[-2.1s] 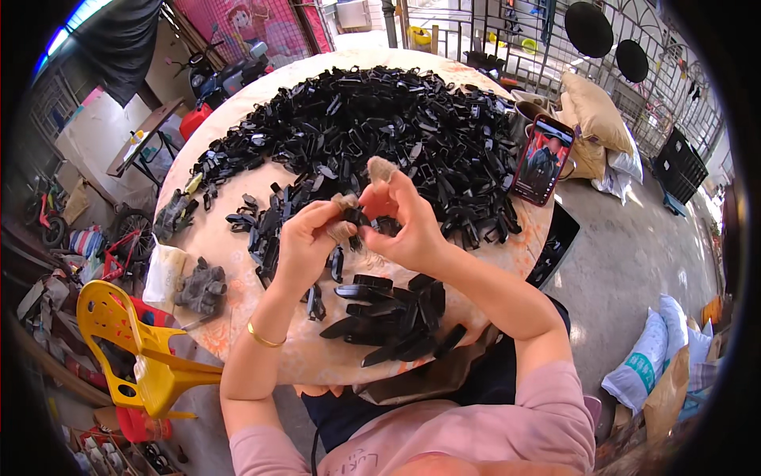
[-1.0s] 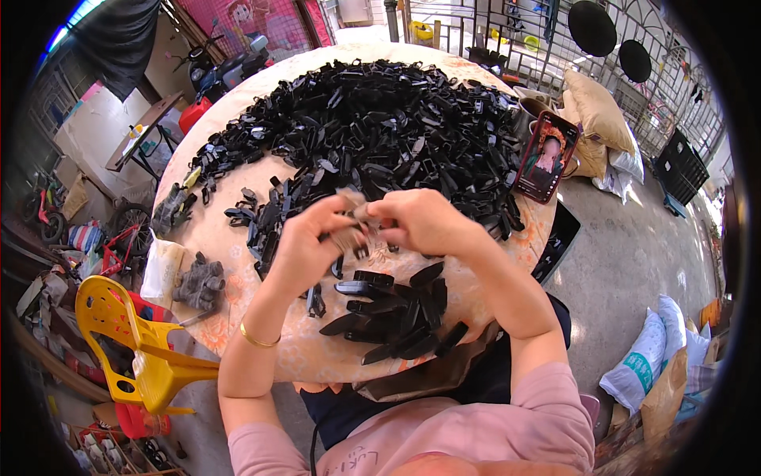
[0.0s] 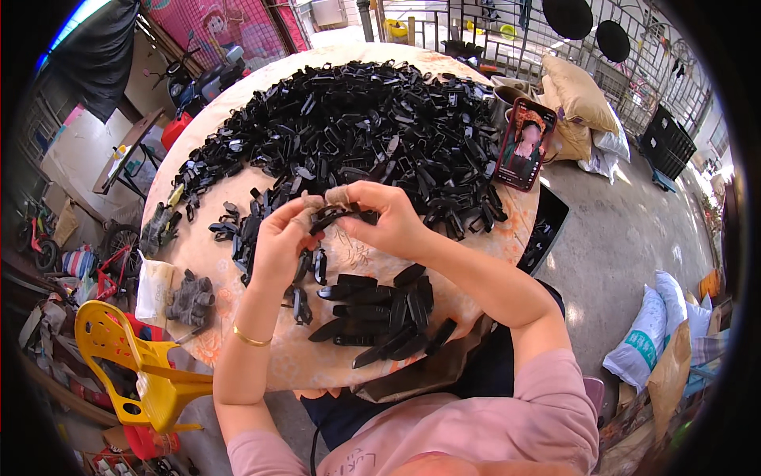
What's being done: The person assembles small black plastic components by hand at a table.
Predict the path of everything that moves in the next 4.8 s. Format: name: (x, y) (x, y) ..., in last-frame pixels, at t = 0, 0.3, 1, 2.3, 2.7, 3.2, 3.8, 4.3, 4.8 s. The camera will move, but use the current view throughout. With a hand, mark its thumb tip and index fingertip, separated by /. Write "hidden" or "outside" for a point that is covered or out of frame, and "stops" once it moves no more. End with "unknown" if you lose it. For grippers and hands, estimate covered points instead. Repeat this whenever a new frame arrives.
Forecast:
black plastic clip: (341, 215) (328, 216) (325, 214) (331, 242) (334, 250) (353, 287) hidden hidden hidden
black plastic clip: hidden hidden hidden hidden hidden hidden (338, 237) (364, 175) (325, 216)
left hand: (308, 214)/(317, 200) (324, 224)/(327, 205) (319, 220)/(317, 202) (327, 234)/(320, 215) (332, 257)/(324, 212) (269, 295)/(255, 243) (265, 224)/(262, 191) (281, 215)/(288, 192) (322, 225)/(317, 206)
right hand: (344, 221)/(331, 199) (339, 224)/(328, 203) (340, 229)/(337, 209) (331, 256)/(331, 233) (335, 266)/(330, 248) (354, 308)/(347, 290) (349, 240)/(344, 229) (371, 181)/(359, 162) (336, 229)/(332, 207)

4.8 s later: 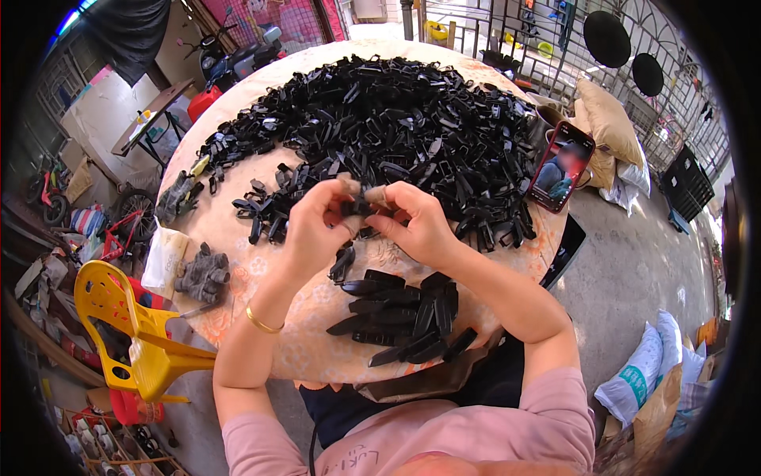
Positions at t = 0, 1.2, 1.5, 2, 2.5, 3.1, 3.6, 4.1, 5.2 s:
black plastic clip: (363, 207) (371, 227) (369, 227) (359, 226) (381, 263) (389, 268) (401, 291) hidden hidden
left hand: (358, 216)/(355, 196) (356, 224)/(364, 205) (356, 226)/(365, 205) (374, 237)/(371, 222) (404, 270)/(396, 256) (410, 275)/(393, 257) (410, 302)/(419, 280) (315, 195)/(312, 188) (359, 214)/(366, 196)
right hand: (373, 222)/(372, 199) (367, 246)/(368, 217) (364, 245)/(364, 214) (366, 258)/(356, 195) (373, 318)/(343, 222) (366, 321)/(348, 237) (406, 250)/(410, 233) (399, 220)/(389, 210) (382, 208)/(374, 196)

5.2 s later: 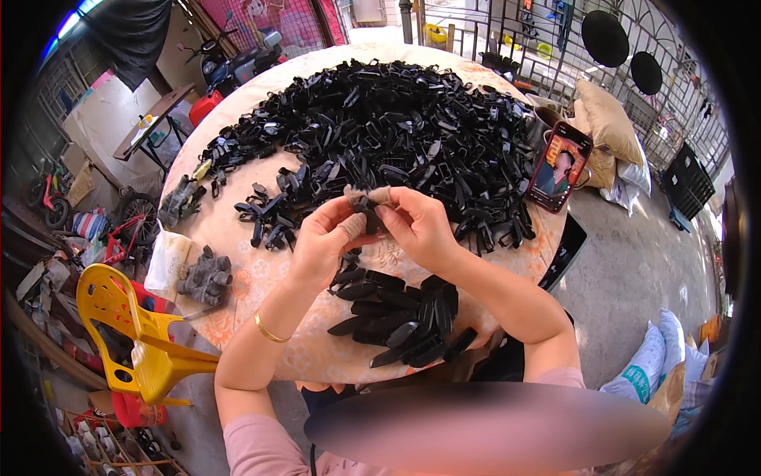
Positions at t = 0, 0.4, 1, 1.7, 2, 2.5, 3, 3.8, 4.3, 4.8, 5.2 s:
black plastic clip: hidden hidden hidden hidden (381, 207) (367, 209) (367, 212) (365, 223) (385, 286) hidden hidden
black plastic clip: hidden hidden hidden hidden hidden hidden hidden hidden hidden (410, 178) (388, 189)
left hand: (359, 216)/(366, 198) (361, 218)/(365, 198) (357, 222)/(364, 204) (336, 226)/(342, 213) (324, 225)/(336, 205) (354, 211)/(357, 188) (364, 223)/(366, 201) (353, 220)/(360, 203) (398, 297)/(396, 272) (382, 183)/(391, 169) (372, 193)/(376, 175)
right hand: (382, 210)/(374, 199) (384, 212)/(379, 202) (365, 241)/(367, 213) (385, 232)/(374, 222) (385, 212)/(378, 196) (379, 214)/(375, 187) (385, 209)/(379, 202) (364, 247)/(362, 212) (402, 248)/(395, 238) (405, 182)/(415, 173) (396, 191)/(397, 177)

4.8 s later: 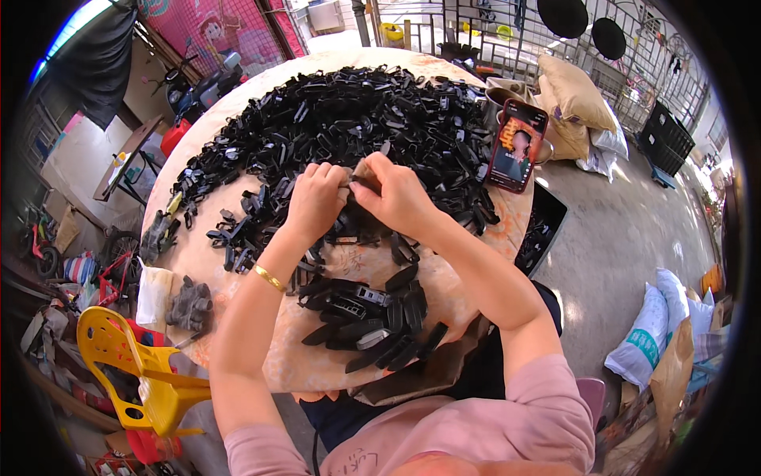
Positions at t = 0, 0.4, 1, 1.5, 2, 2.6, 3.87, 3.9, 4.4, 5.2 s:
black plastic clip: (360, 183) (340, 198) (321, 220) (326, 222) (322, 232) hidden hidden hidden hidden hidden
black plastic clip: hidden hidden hidden hidden hidden hidden (325, 214) (325, 213) (325, 232) hidden
left hand: (339, 192)/(345, 177) (326, 204)/(328, 186) (320, 227)/(312, 206) (313, 224)/(312, 208) (309, 230)/(314, 209) (347, 259)/(344, 249) (323, 222)/(319, 203) (325, 222)/(320, 203) (317, 232)/(318, 216) (335, 238)/(346, 221)
right hand: (355, 188)/(365, 178) (347, 199)/(345, 185) (335, 228)/(326, 203) (326, 234)/(326, 209) (323, 253)/(327, 229) (352, 245)/(351, 239) (335, 229)/(328, 208) (333, 230)/(328, 208) (327, 251)/(327, 226) (347, 193)/(348, 186)

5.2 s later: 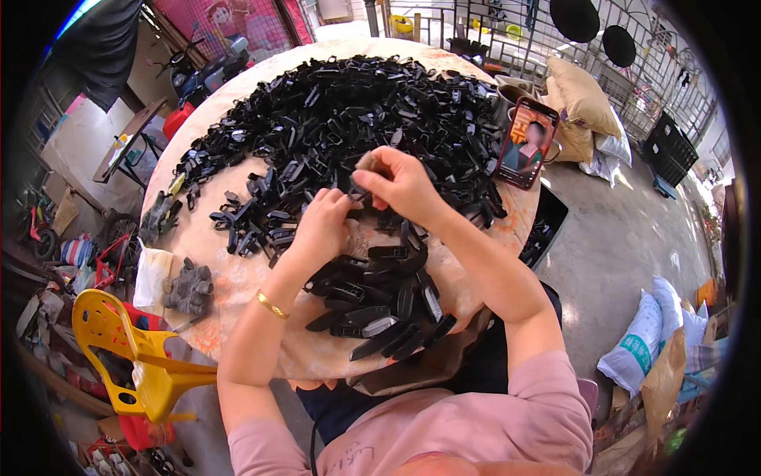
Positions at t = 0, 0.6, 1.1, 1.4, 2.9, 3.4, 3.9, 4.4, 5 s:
black plastic clip: (373, 176) (332, 201) (329, 202) (336, 209) hidden hidden hidden hidden hidden
black plastic clip: hidden hidden hidden hidden (322, 217) (332, 204) (331, 211) (329, 214) (327, 243)
left hand: (342, 224)/(354, 207) (323, 210)/(330, 189) (336, 215)/(334, 196) (322, 207)/(327, 188) (328, 227)/(325, 198) (326, 215)/(315, 184) (321, 213)/(311, 183) (312, 215)/(312, 186) (337, 252)/(336, 212)
right hand: (358, 178)/(359, 172) (343, 198)/(340, 193) (342, 206)/(343, 196) (337, 232)/(339, 211) (356, 202)/(348, 179) (349, 192)/(347, 191) (338, 205)/(341, 207) (329, 235)/(333, 219) (364, 224)/(357, 196)

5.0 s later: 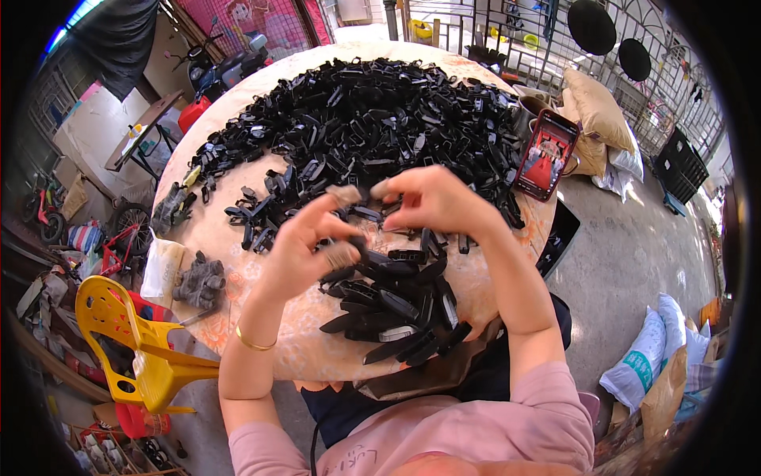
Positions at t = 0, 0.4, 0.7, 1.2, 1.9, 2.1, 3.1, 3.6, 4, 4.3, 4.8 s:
bunch of black plastic clips: (395, 321) (395, 321) (395, 321) (395, 321) (395, 321) (395, 321) (385, 338) (419, 352) (427, 380) hidden hidden
left hand: (357, 255)/(358, 214) (373, 223)/(362, 218) (360, 190)/(345, 181) (357, 205)/(362, 194) (356, 211)/(357, 193) (358, 207)/(360, 188) (372, 365)/(353, 312) (405, 383)/(411, 360) (411, 392)/(419, 377) (420, 391)/(420, 376) (379, 337)/(360, 293)
right hand: (385, 228)/(378, 200) (391, 221)/(392, 212) (393, 185)/(387, 176) (378, 194)/(364, 176) (369, 205)/(367, 176) (366, 213)/(367, 189) (408, 367)/(389, 305) (441, 379)/(435, 369) (433, 389)/(434, 373) (426, 396)/(430, 378) (398, 319)/(402, 265)

